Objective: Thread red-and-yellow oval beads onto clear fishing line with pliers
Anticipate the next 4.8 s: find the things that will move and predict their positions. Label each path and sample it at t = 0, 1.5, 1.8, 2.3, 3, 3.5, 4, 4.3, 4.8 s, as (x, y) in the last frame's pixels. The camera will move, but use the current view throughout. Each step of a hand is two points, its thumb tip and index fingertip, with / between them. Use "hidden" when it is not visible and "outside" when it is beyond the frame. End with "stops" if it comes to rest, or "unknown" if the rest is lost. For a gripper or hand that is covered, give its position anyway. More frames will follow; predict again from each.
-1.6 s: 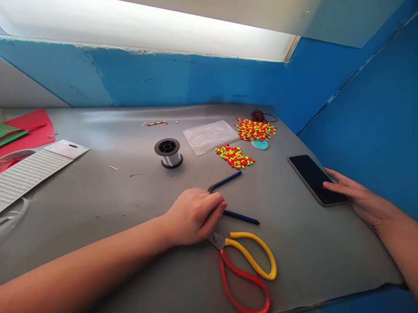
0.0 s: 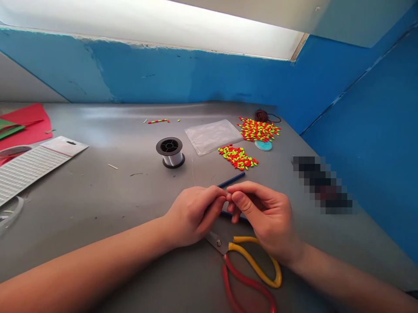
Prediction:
left hand: (222, 202)/(227, 206) (218, 195)/(225, 189) (204, 183)/(206, 168) (214, 179)/(216, 179) (215, 175)/(216, 175) (216, 183)/(220, 183) stops
right hand: (232, 195)/(226, 194) (246, 189)/(242, 193) (272, 160)/(271, 160) (235, 177)/(229, 177) (229, 170)/(225, 168) (229, 169)/(223, 167) (226, 178)/(223, 166) (222, 180)/(218, 177) (221, 181)/(217, 175)

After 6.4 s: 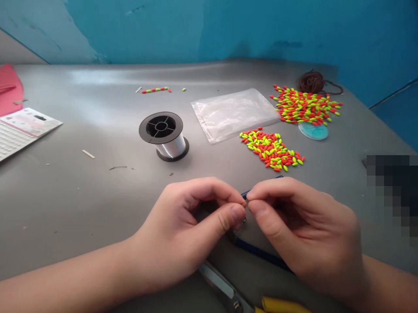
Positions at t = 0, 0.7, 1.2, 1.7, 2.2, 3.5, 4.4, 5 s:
clear fishing line: hidden hidden hidden hidden hidden hidden (242, 204) (241, 194)

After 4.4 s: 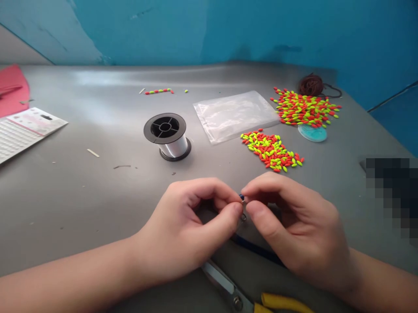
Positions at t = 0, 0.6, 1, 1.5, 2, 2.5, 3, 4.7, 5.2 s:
blue-handled pliers: (246, 226) (246, 226) (246, 226) (246, 226) (246, 226) (241, 219) (252, 230) (261, 201) (254, 222)
clear fishing line: (243, 203) (243, 193) (242, 186) (247, 198) (253, 220) (214, 159) (203, 150) (227, 176) (215, 211)
left hand: (242, 205)/(242, 215) (246, 212)/(255, 210) (235, 203)/(243, 207) (238, 217)/(250, 229) (241, 224)/(252, 233) (222, 167)/(212, 177) (217, 157)/(209, 168) (234, 196)/(219, 200) (189, 133)/(208, 135)
right hand: (251, 201)/(247, 203) (248, 198)/(246, 214) (253, 203)/(258, 194) (247, 224)/(250, 236) (260, 224)/(265, 238) (241, 233)/(238, 206) (254, 246)/(259, 235) (250, 210)/(268, 222) (267, 235)/(282, 235)

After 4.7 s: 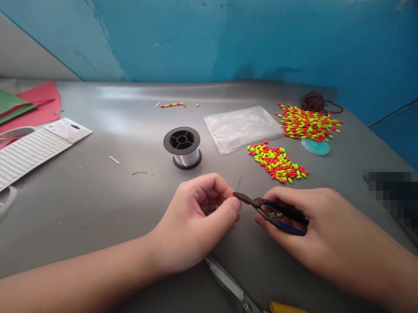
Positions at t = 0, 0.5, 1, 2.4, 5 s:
blue-handled pliers: (269, 210) (263, 230) (263, 231) (281, 238) hidden
clear fishing line: (238, 185) (226, 218) (226, 221) (241, 227) hidden
red oval bead: hidden hidden hidden (243, 172) (242, 191)
left hand: (247, 204)/(232, 207) (213, 150)/(226, 150) (245, 150)/(248, 150) (251, 175)/(248, 169) (245, 188)/(243, 182)
right hand: (260, 219)/(277, 230) (276, 244)/(290, 243) (285, 252)/(294, 249) (296, 257)/(305, 254) unknown

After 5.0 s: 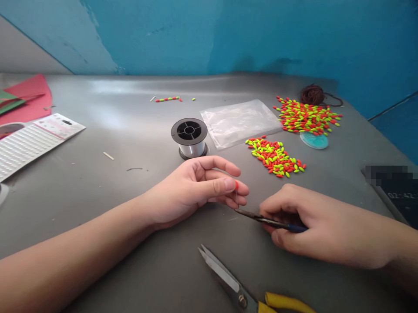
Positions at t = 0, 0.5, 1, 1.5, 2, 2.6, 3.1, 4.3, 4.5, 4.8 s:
blue-handled pliers: hidden hidden (269, 217) (270, 213) (273, 202) (268, 210) (269, 202) (272, 197) (273, 197) (276, 189)
clear fishing line: hidden hidden (236, 201) (238, 198) (223, 165) (240, 181) (241, 178) (237, 180) (237, 180) (240, 176)
red oval bead: (236, 185) (236, 185) (237, 188) (238, 192) (218, 170) (236, 187) hidden hidden hidden hidden
left hand: (239, 182)/(238, 176) (240, 181)/(233, 174) (240, 183)/(233, 178) (240, 187)/(235, 181) (222, 167)/(219, 157) (237, 183)/(230, 171) (242, 181)/(240, 192) (236, 184)/(226, 192) (236, 185)/(225, 191) (236, 185)/(224, 195)

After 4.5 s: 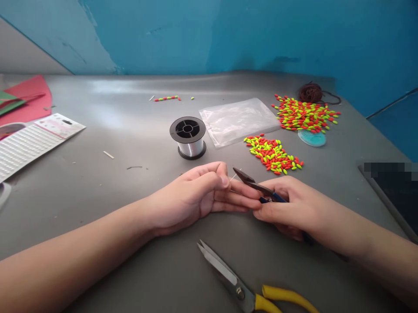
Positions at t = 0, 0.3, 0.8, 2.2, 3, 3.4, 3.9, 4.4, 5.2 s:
blue-handled pliers: (269, 193) (273, 185) (276, 180) (266, 201) (262, 233) (261, 231) (269, 227) (265, 215) (265, 216)
clear fishing line: (234, 177) (237, 172) (241, 165) (241, 169) (228, 224) (227, 224) (232, 217) (232, 201) (233, 200)
red oval bead: hidden hidden hidden (226, 210) (223, 235) (223, 235) (226, 231) (224, 222) (223, 221)
left hand: (233, 181)/(223, 187) (233, 181)/(222, 191) (233, 178)/(219, 185) (242, 177)/(231, 191) (240, 154)/(243, 163) (247, 148)/(250, 160) (258, 160)/(239, 170) (240, 177)/(224, 191) (242, 179)/(228, 191)
right hand: (248, 212)/(267, 219) (252, 208)/(271, 211) (255, 196)/(281, 206) (249, 214)/(271, 222) (279, 253)/(291, 248) (279, 251)/(293, 246) (282, 247)/(299, 242) (271, 236)/(280, 235) (271, 233)/(269, 226)

